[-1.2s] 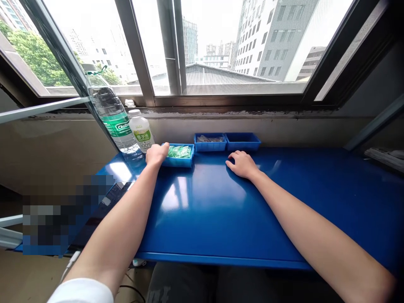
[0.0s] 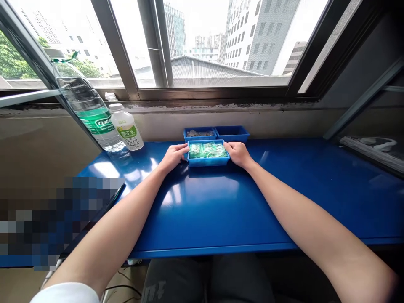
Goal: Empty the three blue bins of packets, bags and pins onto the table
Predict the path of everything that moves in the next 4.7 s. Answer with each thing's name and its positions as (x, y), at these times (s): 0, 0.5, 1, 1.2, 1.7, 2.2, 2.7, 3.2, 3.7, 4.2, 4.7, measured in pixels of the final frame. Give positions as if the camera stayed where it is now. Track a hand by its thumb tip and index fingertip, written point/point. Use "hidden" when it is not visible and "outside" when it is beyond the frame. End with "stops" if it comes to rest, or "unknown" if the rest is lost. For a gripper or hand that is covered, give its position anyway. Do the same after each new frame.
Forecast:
blue plastic bin: (208, 153) (205, 146) (205, 145) (205, 144) (205, 144) (207, 146) (208, 150) (208, 160) (204, 159) (204, 161) (203, 155)
bunch of green packets: (207, 151) (206, 149) (206, 155) (206, 159) (206, 162) (208, 165) (208, 170) (208, 176) stops
left hand: (190, 148)/(190, 144) (190, 147)/(188, 137) (189, 149)/(189, 141) (187, 144)/(187, 145) (185, 138)/(186, 152) (186, 140)/(184, 153) (189, 152)/(189, 141) (184, 143)/(193, 145) (187, 145)/(193, 146) (188, 146)/(194, 149) (184, 143)/(190, 141)
right hand: (225, 142)/(233, 152) (223, 140)/(225, 149) (221, 143)/(219, 142) (226, 137)/(225, 146) (226, 137)/(232, 151) (230, 137)/(232, 151) (234, 134)/(220, 142) (238, 131)/(222, 146) (214, 162)/(212, 145) (214, 161)/(211, 144) (214, 155)/(214, 143)

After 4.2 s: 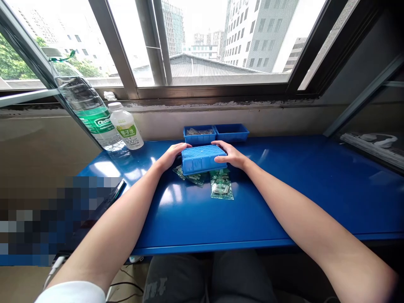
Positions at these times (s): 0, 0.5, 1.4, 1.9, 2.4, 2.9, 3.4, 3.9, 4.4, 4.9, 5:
blue plastic bin: (204, 159) (203, 154) (204, 148) (209, 138) (185, 128) (163, 136) (166, 142) (164, 140) (164, 137) stops
left hand: (187, 144)/(194, 147) (183, 142)/(190, 139) (189, 149)/(186, 134) (190, 144)/(187, 132) (169, 132)/(171, 135) (147, 139)/(148, 137) (148, 140)/(141, 139) (170, 144)/(169, 139) (181, 147)/(175, 136) (181, 149)/(176, 138) (182, 150)/(178, 139)
right hand: (214, 160)/(211, 143) (213, 154)/(214, 141) (217, 148)/(221, 130) (232, 129)/(217, 135) (230, 132)/(223, 130) (219, 142)/(216, 135) (216, 145)/(212, 138) (209, 153)/(206, 153) (208, 154)/(206, 155) (215, 143)/(213, 143) (216, 145)/(216, 140)

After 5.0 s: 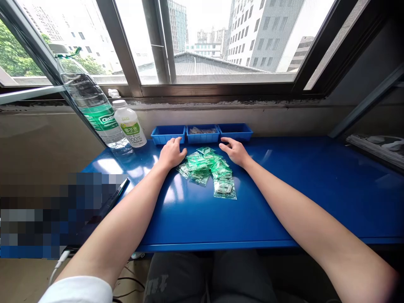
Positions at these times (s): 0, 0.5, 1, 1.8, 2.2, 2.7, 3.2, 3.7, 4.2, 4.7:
blue plastic bin: (203, 134) (203, 134) (202, 137) (205, 146) (203, 152) (205, 146) (204, 139) (205, 142) (205, 146) (207, 149)
bunch of clear small bags: (203, 130) (203, 130) (202, 133) (205, 142) (203, 149) (204, 143) (204, 141) (205, 153) (204, 156) (205, 161)
left hand: (185, 149)/(181, 137) (192, 144)/(187, 131) (193, 145)/(192, 139) (190, 143)/(188, 144) (186, 143)/(181, 155) (188, 143)/(186, 147) (188, 145)/(186, 142) (184, 143)/(184, 148) (183, 137)/(185, 150) (183, 137)/(194, 147)
right hand: (219, 144)/(219, 139) (217, 150)/(219, 137) (217, 151)/(217, 139) (221, 142)/(221, 148) (221, 146)/(226, 156) (222, 141)/(222, 149) (220, 142)/(220, 144) (222, 140)/(222, 144) (228, 136)/(218, 140) (231, 133)/(224, 146)

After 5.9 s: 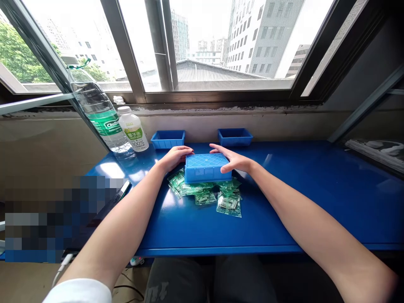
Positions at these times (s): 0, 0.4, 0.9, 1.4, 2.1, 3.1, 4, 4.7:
blue plastic bin: (208, 167) (210, 159) (214, 164) (216, 149) (221, 139) (208, 136) (202, 145) (200, 137)
left hand: (194, 151)/(194, 150) (189, 142)/(193, 149) (191, 145)/(194, 149) (190, 145)/(193, 149) (197, 153)/(201, 155) (195, 152)/(196, 144) (186, 154)/(182, 143) (180, 148)/(176, 140)
right hand: (220, 170)/(209, 145) (223, 160)/(212, 147) (223, 162)/(211, 152) (232, 147)/(219, 144) (236, 137)/(225, 138) (240, 132)/(227, 138) (221, 154)/(224, 141) (217, 156)/(219, 142)

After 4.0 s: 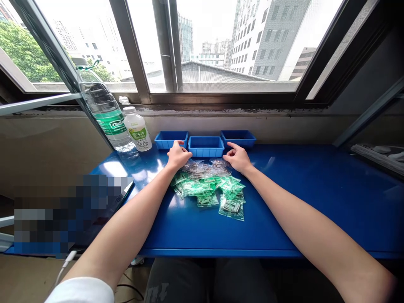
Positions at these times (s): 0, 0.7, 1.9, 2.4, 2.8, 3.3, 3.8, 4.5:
blue plastic bin: (206, 146) (205, 135) stops
blue plastic bin: (238, 139) (238, 139) (241, 142) (245, 144) (245, 143) (214, 147) (207, 146) (205, 148)
bunch of metal pins: hidden hidden hidden hidden (247, 142) (213, 150) (205, 149) (204, 152)
left hand: (189, 155)/(185, 143) (183, 149)/(179, 141) (182, 151)/(176, 140) (183, 154)/(183, 154) (184, 153)/(185, 154) (191, 143)/(196, 144) (194, 152)/(192, 137) (192, 156)/(186, 136)
right hand: (223, 156)/(226, 143) (220, 157)/(222, 143) (247, 144)/(248, 143) (254, 146)/(256, 150) (258, 144)/(258, 148) (231, 148)/(236, 152) (220, 153)/(225, 154) (218, 157)/(223, 157)

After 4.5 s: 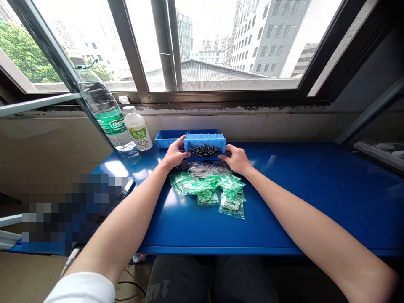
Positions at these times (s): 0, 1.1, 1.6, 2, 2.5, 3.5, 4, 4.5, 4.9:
blue plastic bin: (205, 146) (206, 148) (204, 151) (205, 153) (205, 152) (214, 141) (231, 135) (245, 137) (255, 139)
bunch of metal pins: (205, 151) (205, 157) (204, 161) hidden hidden (205, 156) stops
left hand: (192, 155)/(186, 135) (188, 145)/(191, 138) (186, 140)/(191, 142) (187, 142)/(191, 142) (189, 143)/(191, 140) (195, 144)/(194, 133) (192, 135)/(198, 134) (176, 138)/(176, 139) (180, 146)/(179, 145)
right hand: (218, 156)/(223, 156) (222, 150)/(227, 156) (221, 151)/(231, 157) (221, 156)/(226, 156) (222, 157)/(225, 155) (239, 135)/(233, 142) (235, 138)/(236, 140) unknown

